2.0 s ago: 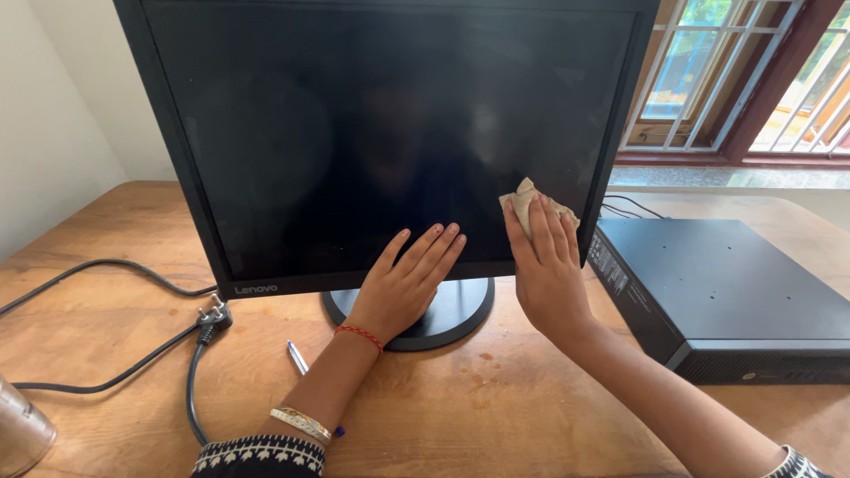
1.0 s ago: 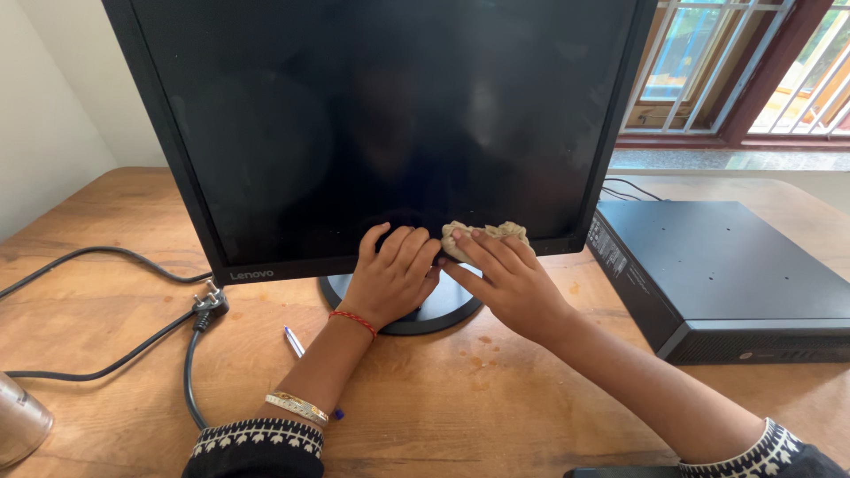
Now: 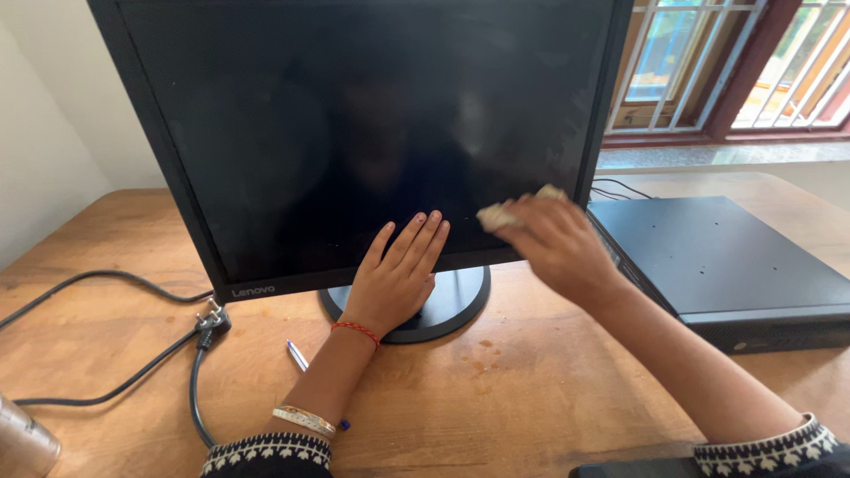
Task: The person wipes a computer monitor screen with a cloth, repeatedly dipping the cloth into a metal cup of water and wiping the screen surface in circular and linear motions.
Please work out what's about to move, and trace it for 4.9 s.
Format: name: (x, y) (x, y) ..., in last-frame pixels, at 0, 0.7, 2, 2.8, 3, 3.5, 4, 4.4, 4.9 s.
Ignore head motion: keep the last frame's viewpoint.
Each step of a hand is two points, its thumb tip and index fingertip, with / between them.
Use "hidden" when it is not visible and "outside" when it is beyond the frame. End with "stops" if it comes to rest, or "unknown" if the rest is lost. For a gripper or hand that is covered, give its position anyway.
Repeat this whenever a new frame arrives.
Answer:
beige cloth: (515, 208) (590, 46) (456, 214) (516, 164) (567, 110) (601, 140) (586, 209) (586, 217) (538, 230)
left hand: (427, 266)/(444, 223) (419, 262)/(439, 223) (428, 263)/(420, 232) (421, 265)/(442, 231) (422, 265)/(443, 230) stops
right hand: (513, 240)/(500, 222) (555, 104)/(573, 41) (426, 253)/(413, 255) (522, 191)/(500, 172) (582, 152)/(557, 121) (581, 165)/(616, 124) (568, 222)/(602, 188) (569, 236)/(605, 204) (534, 268)/(519, 236)

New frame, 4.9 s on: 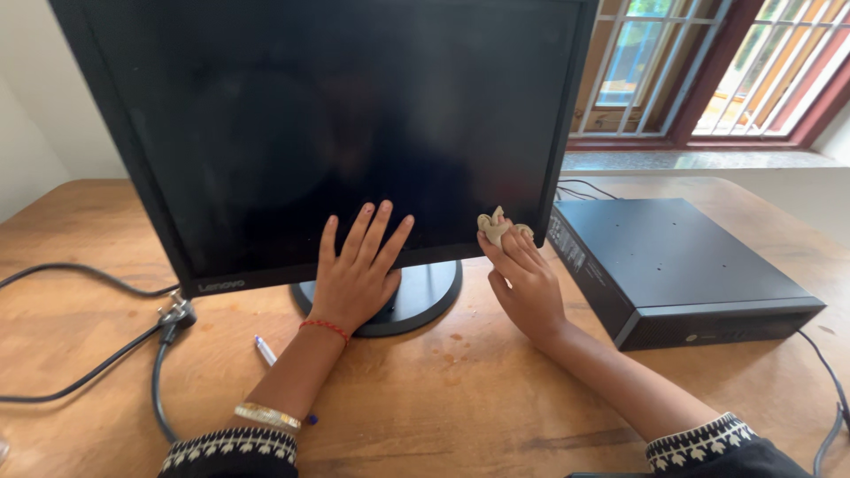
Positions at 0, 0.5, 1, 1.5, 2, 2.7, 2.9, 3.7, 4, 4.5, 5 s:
beige cloth: (501, 227) (432, 243) (348, 254) (254, 264) (212, 265) (165, 139) (132, 162) (218, 252) (259, 255) (323, 194) (276, 265)
left hand: (399, 263)/(410, 220) (390, 256)/(358, 195) (188, 275)/(170, 271) (158, 276)/(192, 294) (148, 277)/(191, 293) (149, 281)/(195, 279) (166, 280)/(196, 293) (157, 273)/(201, 288) (173, 270)/(199, 291) (182, 272)/(200, 288) (155, 279)/(196, 280)
right hand: (497, 264)/(482, 233) (440, 275)/(408, 255) (357, 288)/(321, 269) (259, 299)/(222, 277) (198, 305)/(168, 295) (210, 186)/(149, 161) (172, 205)/(121, 178) (204, 311)/(177, 303) (257, 307)/(251, 302) (331, 219)/(316, 214) (294, 288)/(262, 282)

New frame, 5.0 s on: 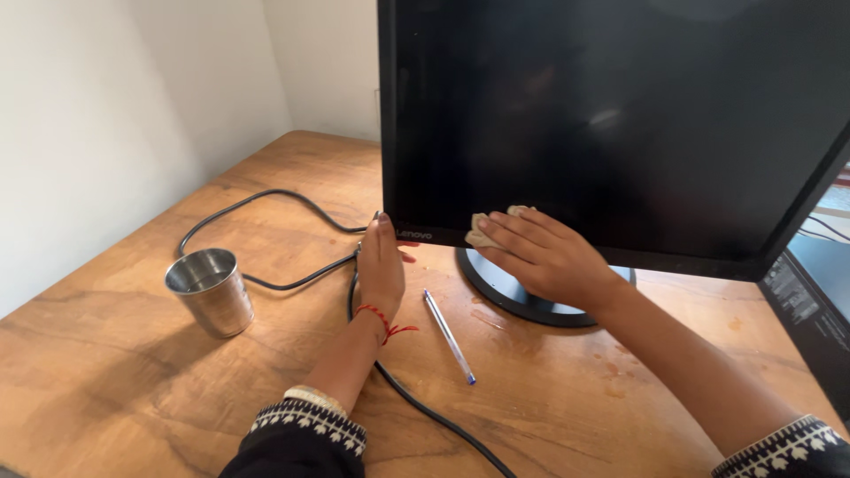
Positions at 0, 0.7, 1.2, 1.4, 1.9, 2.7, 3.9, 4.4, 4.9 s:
beige cloth: (491, 227) (394, 219) (400, 200) (391, 219) (452, 236) (407, 197) (580, 219) (625, 241) (546, 238)
left hand: (383, 216)/(403, 225) (374, 218)/(404, 230) (373, 222)/(403, 225) (373, 222)/(402, 229) (371, 225)/(400, 222) (373, 221)/(402, 227) (403, 212)/(398, 222) (387, 213)/(390, 223) (385, 222)/(405, 227)
right hand: (501, 252)/(477, 239) (414, 256)/(393, 232) (421, 228)/(393, 187) (426, 235)/(389, 215) (475, 239)/(458, 234) (425, 228)/(405, 211) (587, 256)/(564, 220) (634, 278)/(620, 244) (550, 263)/(534, 238)

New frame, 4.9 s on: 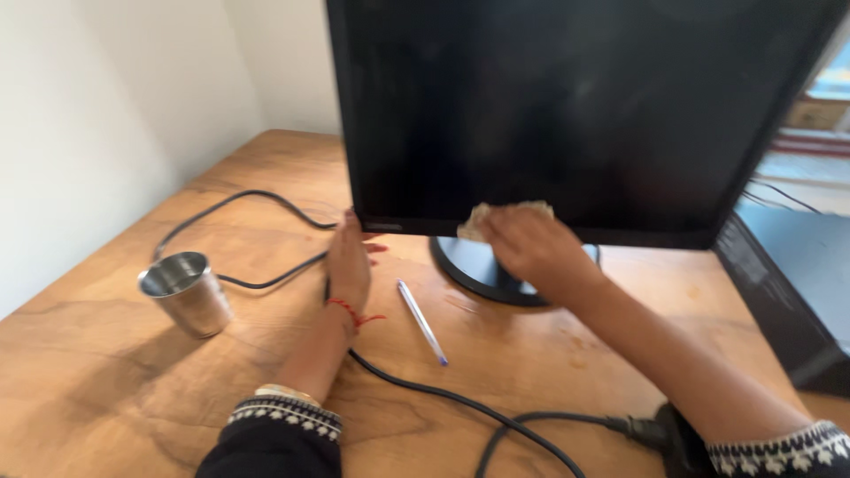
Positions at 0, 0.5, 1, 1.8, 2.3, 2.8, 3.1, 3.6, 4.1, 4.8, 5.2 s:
beige cloth: (494, 218) (398, 213) (369, 210) outside (376, 149) (327, 40) (355, 44) (381, 202) (372, 160) outside outside
left hand: (348, 215)/(370, 220) (338, 212)/(369, 230) (351, 208)/(375, 225) (352, 206)/(373, 223) (356, 209)/(374, 227) (354, 208)/(373, 227) (343, 206)/(371, 217) (320, 211)/(366, 222) (356, 204)/(371, 223) (364, 207)/(372, 223) (365, 206)/(373, 224)
right hand: (500, 241)/(483, 219) (399, 235)/(384, 213) (386, 230)/(375, 216) (367, 15)/outside (367, 180)/(339, 153) (338, 53)/(319, 40) (337, 76)/(313, 51) (361, 230)/(338, 211) (380, 174)/(354, 155) (417, 7)/outside (564, 4)/outside

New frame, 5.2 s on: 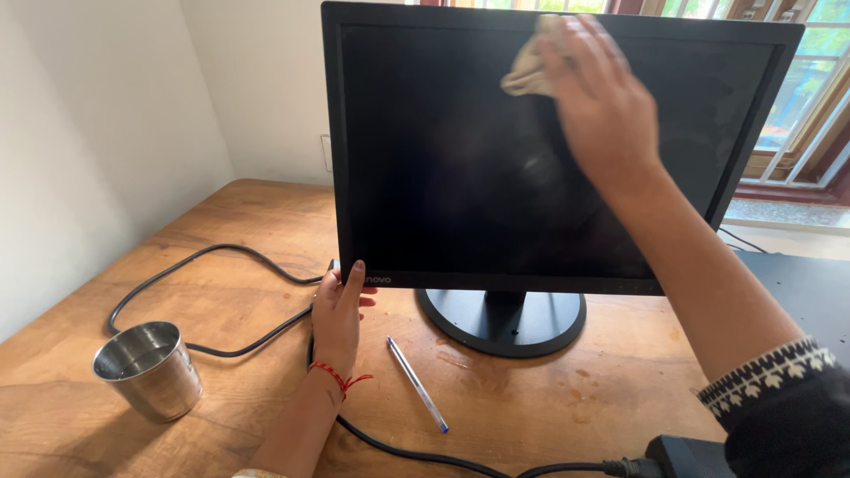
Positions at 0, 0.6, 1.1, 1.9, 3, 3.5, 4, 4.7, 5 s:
beige cloth: (542, 61) (456, 71) (377, 166) (607, 86) (552, 179) (566, 166) (555, 169) (702, 147) (691, 186)
left hand: (360, 262)/(367, 280) (358, 261)/(364, 278) (359, 263)/(365, 281) (358, 265)/(365, 277) (360, 264)/(367, 274) (360, 266)/(367, 278) (360, 267)/(366, 277) (446, 296)/(433, 283) (516, 294)/(531, 246)
right hand: (566, 72)/(555, 37) (455, 72)/(439, 46) (366, 200)/(345, 175) (626, 104)/(610, 67) (564, 175)/(582, 164) (585, 159)/(580, 157) (503, 234)/(538, 159) (682, 192)/(716, 135) (662, 223)/(698, 177)

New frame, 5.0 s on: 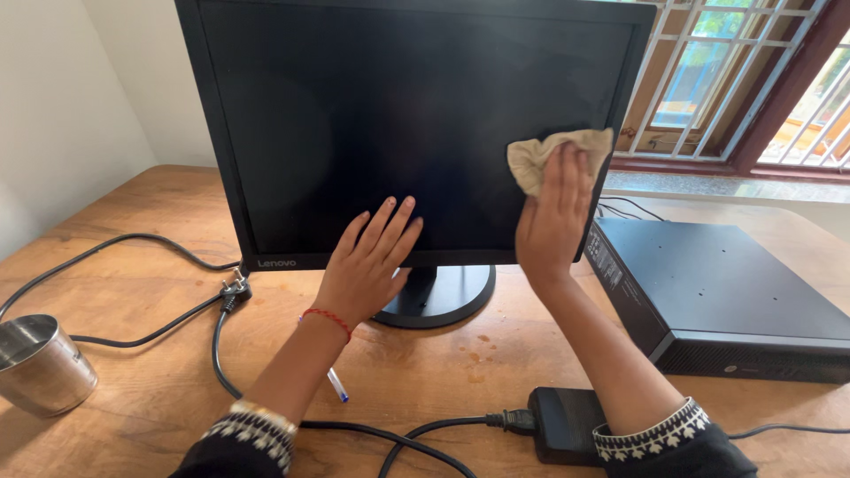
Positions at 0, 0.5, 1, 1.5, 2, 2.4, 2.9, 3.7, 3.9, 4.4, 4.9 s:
beige cloth: (555, 157) (427, 222) (552, 166) (534, 249) (472, 252) (428, 250) (537, 173) (421, 132) (385, 161) (410, 232) (495, 242)
left hand: (409, 268)/(417, 220) (373, 262)/(367, 211) (368, 259)/(354, 208) (360, 259)/(358, 211) (384, 260)/(359, 208) (389, 259)/(359, 206) (386, 263)/(358, 208) (382, 262)/(351, 209) (381, 261)/(346, 210) (373, 261)/(355, 208) (373, 260)/(360, 207)
right hand: (536, 193)/(559, 148) (430, 249)/(406, 220) (554, 189)/(549, 163) (550, 251)/(553, 247) (479, 264)/(479, 249) (439, 276)/(417, 254) (536, 201)/(528, 172) (403, 183)/(398, 139) (378, 213)/(356, 179) (400, 262)/(382, 251) (504, 247)/(492, 249)

